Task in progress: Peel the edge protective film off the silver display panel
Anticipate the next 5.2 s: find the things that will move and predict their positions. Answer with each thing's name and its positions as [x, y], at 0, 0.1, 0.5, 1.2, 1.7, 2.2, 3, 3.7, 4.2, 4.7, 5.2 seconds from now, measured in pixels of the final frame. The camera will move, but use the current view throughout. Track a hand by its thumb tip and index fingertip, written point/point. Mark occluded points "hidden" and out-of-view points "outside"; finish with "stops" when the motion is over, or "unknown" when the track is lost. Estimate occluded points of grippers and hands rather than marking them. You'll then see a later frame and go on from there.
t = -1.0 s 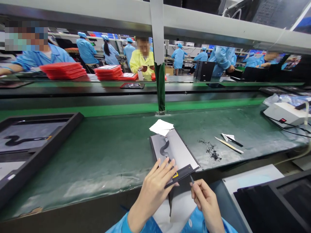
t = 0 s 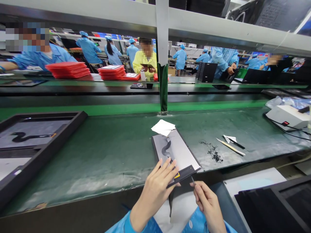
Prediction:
dark metal tweezers: [194, 184] [194, 185] [195, 184] [196, 185] [198, 185] [203, 186] [212, 185] [220, 184] [226, 183] [234, 182] [237, 182]
right hand: [196, 184]/[191, 190] [196, 183]/[191, 189] [197, 183]/[190, 188] [197, 183]/[191, 190] [200, 184]/[194, 190] [205, 184]/[198, 188] [213, 182]/[206, 186] [221, 183]/[214, 184] [226, 182]/[219, 183] [233, 182]/[227, 182] [236, 182]/[229, 182]

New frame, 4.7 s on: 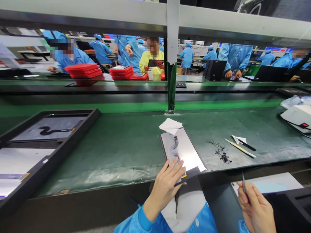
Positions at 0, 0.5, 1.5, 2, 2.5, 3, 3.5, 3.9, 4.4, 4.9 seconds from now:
dark metal tweezers: [244, 184] [248, 184] [194, 182] [192, 184] [192, 185] [196, 185] [205, 182] [214, 180] [227, 177] [242, 175]
left hand: [183, 179]/[186, 169] [184, 182]/[186, 169] [183, 169]/[184, 174] [181, 170]/[184, 175] [179, 171]/[182, 166] [172, 180]/[176, 168] [165, 180]/[176, 168] stops
right hand: [243, 183]/[236, 183] [247, 183]/[238, 183] [196, 182]/[191, 190] [194, 186]/[189, 192] [195, 186]/[188, 192] [198, 185]/[193, 192] [207, 181]/[202, 187] [216, 179]/[209, 182] [228, 176]/[220, 178] [244, 174]/[236, 175]

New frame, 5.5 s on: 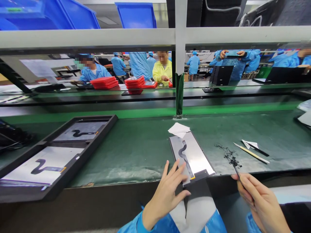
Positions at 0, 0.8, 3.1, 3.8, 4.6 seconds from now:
silver display panel with flex cable: [190, 157] [191, 157] [184, 171] [185, 165] [186, 163]
dark metal tweezers: [239, 175] [187, 185] hidden [221, 182] [218, 182]
left hand: [188, 189]/[186, 182] [174, 173]/[176, 178] [162, 181]/[163, 175] [191, 180]/[195, 170] [192, 177]/[197, 163]
right hand: [242, 175]/[235, 179] [186, 184]/[188, 194] unknown

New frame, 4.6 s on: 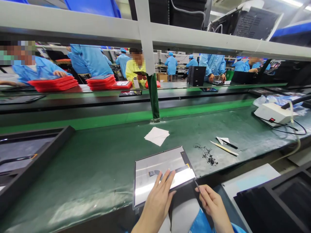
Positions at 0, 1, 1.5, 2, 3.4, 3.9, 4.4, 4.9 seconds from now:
dark metal tweezers: [198, 186] [209, 187] [218, 185] [228, 181] [268, 164] [222, 172] [184, 191] [182, 194]
left hand: [172, 188]/[176, 172] [172, 189]/[175, 172] [171, 188]/[175, 171] [170, 188]/[175, 171] [170, 187]/[175, 171] [183, 186]/[185, 184] [175, 177]/[178, 184] [169, 188]/[173, 195]
right hand: [200, 185]/[196, 194] [211, 183]/[204, 190] [219, 179]/[214, 187] [229, 177]/[223, 182] [266, 160]/[259, 162] [231, 169]/[223, 174] [185, 189]/[188, 201] [183, 192]/[182, 203]

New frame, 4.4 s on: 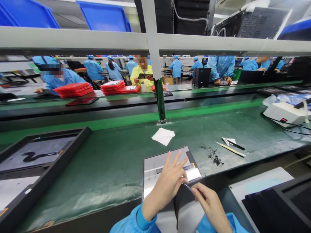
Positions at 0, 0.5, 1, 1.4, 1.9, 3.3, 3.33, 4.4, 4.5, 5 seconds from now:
dark metal tweezers: [190, 188] [187, 192] [188, 189] [187, 193] [191, 192] [233, 172] [234, 171] [194, 163] [194, 167] [185, 188]
left hand: [181, 175]/[184, 182] [175, 185]/[179, 192] [175, 182]/[181, 188] [174, 180]/[177, 168] [157, 194]/[161, 179] [145, 198]/[154, 175] [145, 198]/[154, 175] [178, 185]/[181, 184] [181, 186]/[183, 179] [175, 175]/[179, 181]
right hand: [191, 187]/[194, 199] [189, 190]/[187, 201] [189, 190]/[186, 197] [189, 191]/[184, 200] [192, 189]/[187, 200] [233, 170]/[231, 178] [234, 170]/[232, 177] [192, 167]/[195, 170] [193, 170]/[196, 174] [187, 185]/[189, 194]

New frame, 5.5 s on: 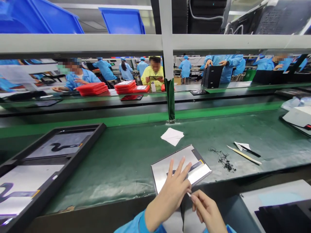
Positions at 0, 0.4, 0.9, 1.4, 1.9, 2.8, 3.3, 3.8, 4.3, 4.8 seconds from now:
dark metal tweezers: [190, 195] [190, 194] [195, 194] [204, 189] [217, 182] [236, 170] [202, 176] [183, 201] [179, 200] [179, 199]
left hand: [182, 184]/[185, 190] [171, 187]/[175, 189] [165, 202]/[167, 185] [165, 203]/[166, 184] [163, 202]/[166, 184] [161, 197]/[166, 180] [178, 193]/[183, 188] [174, 182]/[179, 190] [172, 185]/[177, 191] [167, 197]/[172, 192]
right hand: [192, 194]/[192, 206] [192, 193]/[188, 203] [196, 191]/[193, 202] [205, 186]/[202, 196] [217, 179]/[215, 189] [235, 166]/[235, 173] [205, 179]/[203, 183] [184, 201]/[185, 208] [180, 199]/[182, 213] [181, 200]/[179, 208]

